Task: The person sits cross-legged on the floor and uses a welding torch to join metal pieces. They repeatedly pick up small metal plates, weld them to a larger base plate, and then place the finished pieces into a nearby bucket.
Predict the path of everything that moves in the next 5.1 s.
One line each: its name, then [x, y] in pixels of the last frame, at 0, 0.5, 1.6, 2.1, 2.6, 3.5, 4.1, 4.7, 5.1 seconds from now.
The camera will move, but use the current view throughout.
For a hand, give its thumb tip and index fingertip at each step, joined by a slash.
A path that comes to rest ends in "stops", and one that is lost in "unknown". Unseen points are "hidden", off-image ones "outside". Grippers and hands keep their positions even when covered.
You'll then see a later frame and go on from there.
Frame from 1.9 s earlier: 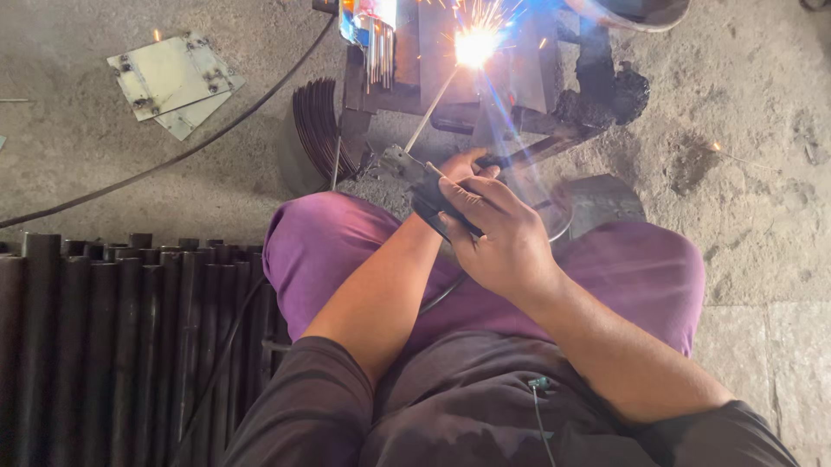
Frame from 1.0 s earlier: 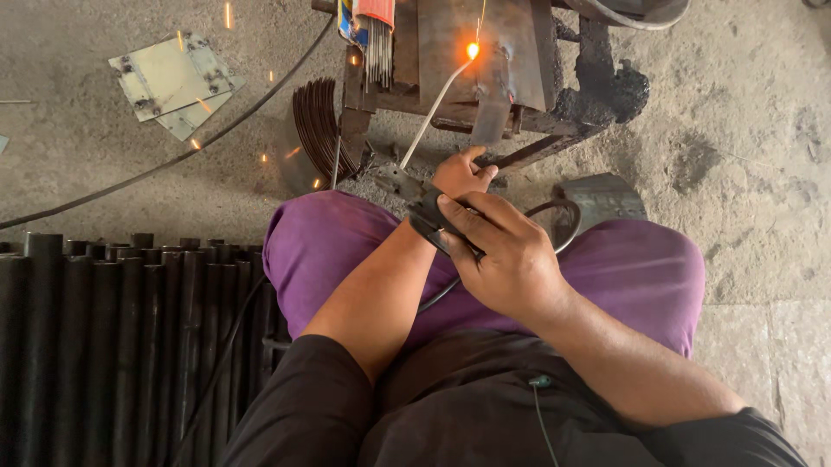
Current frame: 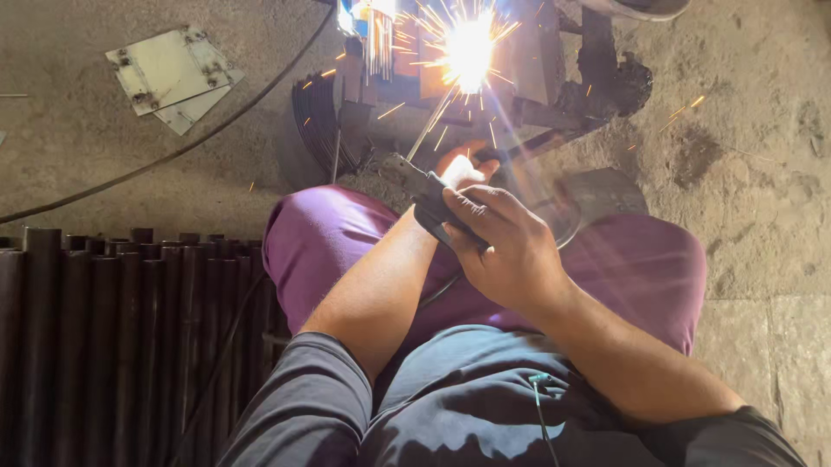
black welding electrode holder with rod: [434, 198] [436, 197] [436, 195] [432, 195] [444, 191] [671, 164] [654, 166] [622, 179] [629, 175]
left hand: [497, 164]/[491, 143] [492, 171]/[499, 143] [493, 165]/[488, 148] [489, 163]/[479, 141] [479, 166]/[463, 138] [444, 165]/[439, 146] [436, 163]/[430, 145] stops
right hand: [450, 228]/[448, 190] [454, 228]/[451, 190] [453, 226]/[449, 188] [450, 228]/[446, 188] [463, 221]/[470, 181] [644, 179]/[671, 145] [629, 180]/[648, 151] [587, 200]/[650, 156] [615, 179]/[619, 165]

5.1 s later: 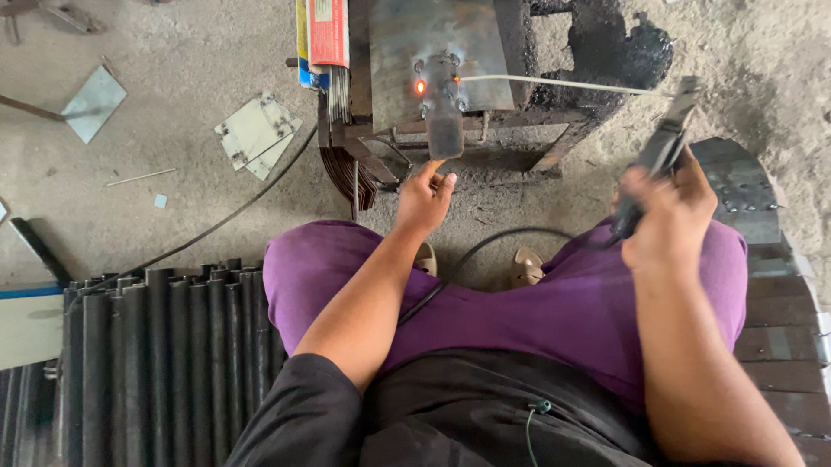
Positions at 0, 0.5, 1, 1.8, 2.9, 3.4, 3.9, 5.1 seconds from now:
black welding electrode holder with rod: [656, 158] [510, 240] [443, 247] [422, 234] [605, 167] [603, 169] stops
left hand: [453, 178]/[447, 154] [476, 176]/[469, 154] [485, 186]/[479, 160] [485, 172]/[488, 151] [461, 183]/[451, 145] [459, 181]/[449, 145] [451, 182]/[441, 146] [448, 183]/[439, 142]
right hand: [628, 169]/[646, 147] [502, 256]/[522, 216] [446, 270]/[441, 220] [429, 262]/[424, 209] [564, 187]/[610, 145] [584, 188]/[614, 143] [560, 202]/[595, 149] [566, 195]/[594, 160]

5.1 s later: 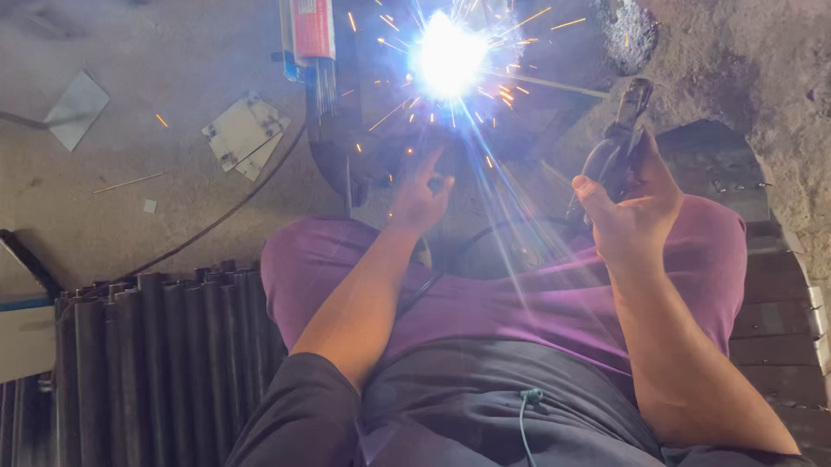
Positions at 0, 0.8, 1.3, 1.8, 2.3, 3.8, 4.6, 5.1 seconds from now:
black welding electrode holder with rod: [613, 153] [599, 175] [596, 163] [612, 158] [594, 165] [603, 144] [571, 184] [574, 184]
curved steel plate with welded bracket: [421, 66] [421, 66] [421, 66] [421, 66] hidden [422, 102] [436, 113] [448, 95]
left hand: [452, 182]/[440, 142] [447, 183]/[436, 148] [446, 190]/[434, 153] [441, 185]/[427, 155] [426, 170]/[433, 160] [348, 158]/[365, 174] [342, 141]/[355, 159] [347, 142]/[352, 148]
right hand: [580, 178]/[605, 140] [559, 202]/[620, 141] [566, 192]/[591, 149] [572, 184]/[605, 139] [563, 190]/[583, 148] [566, 189]/[608, 134] [526, 226]/[571, 163] [533, 227]/[584, 164]

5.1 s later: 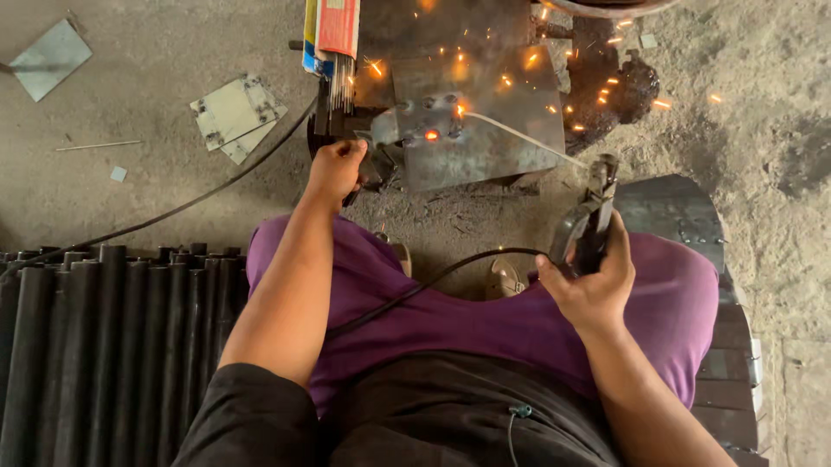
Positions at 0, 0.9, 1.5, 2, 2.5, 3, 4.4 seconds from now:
black welding electrode holder with rod: [588, 223] [577, 225] [576, 224] [578, 224] [576, 236] [664, 207] [663, 288]
curved steel plate with welded bracket: [476, 117] [475, 122] [476, 121] [477, 120] [477, 122] [477, 119] [448, 129]
left hand: [364, 143]/[367, 149] [361, 142]/[365, 146] [366, 144]/[368, 144] [367, 142]/[369, 141] [367, 142]/[367, 142] [368, 139]/[368, 140] [352, 119]/[355, 129]
right hand: [543, 257]/[601, 206] [533, 258]/[580, 210] [535, 255]/[570, 211] [536, 256]/[574, 207] [534, 256]/[567, 211] [622, 233]/[678, 199] [648, 271]/[644, 275]

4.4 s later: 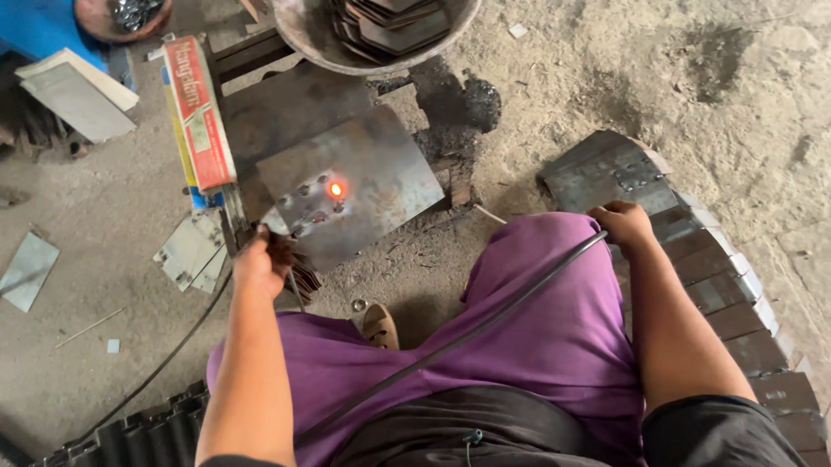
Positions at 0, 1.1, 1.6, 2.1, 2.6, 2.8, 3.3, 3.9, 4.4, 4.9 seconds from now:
black welding electrode holder with rod: [608, 223] [564, 201] stops
curved steel plate with welded bracket: [351, 188] hidden [326, 129] [339, 124] [481, 144] [521, 146] [538, 160] [714, 169] [633, 209] [637, 211]
right hand: [595, 211]/[597, 215] outside outside [727, 263]/[716, 259] [601, 239]/[544, 240] [607, 220]/[530, 221] [638, 240]/[605, 233] [733, 176]/[703, 179] [595, 203]/[579, 196] [597, 200]/[577, 188]

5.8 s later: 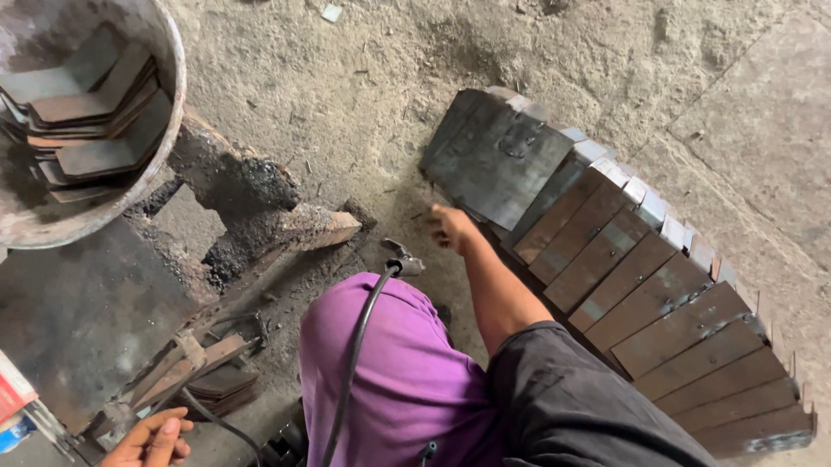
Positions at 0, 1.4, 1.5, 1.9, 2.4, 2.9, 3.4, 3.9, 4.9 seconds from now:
plain curved steel plate: hidden hidden hidden hidden [278, 425] [281, 414] [275, 419] [281, 422] [107, 451]
left hand: [173, 421]/[179, 412] outside outside outside [283, 428]/[293, 423] [305, 410]/[303, 417] [298, 417]/[293, 428] [291, 436]/[298, 435] outside
right hand: [438, 203]/[428, 209] outside outside outside [352, 370]/[354, 365] [365, 355]/[360, 344] [357, 350]/[355, 342] [365, 350]/[368, 341] [351, 353]/[352, 349]

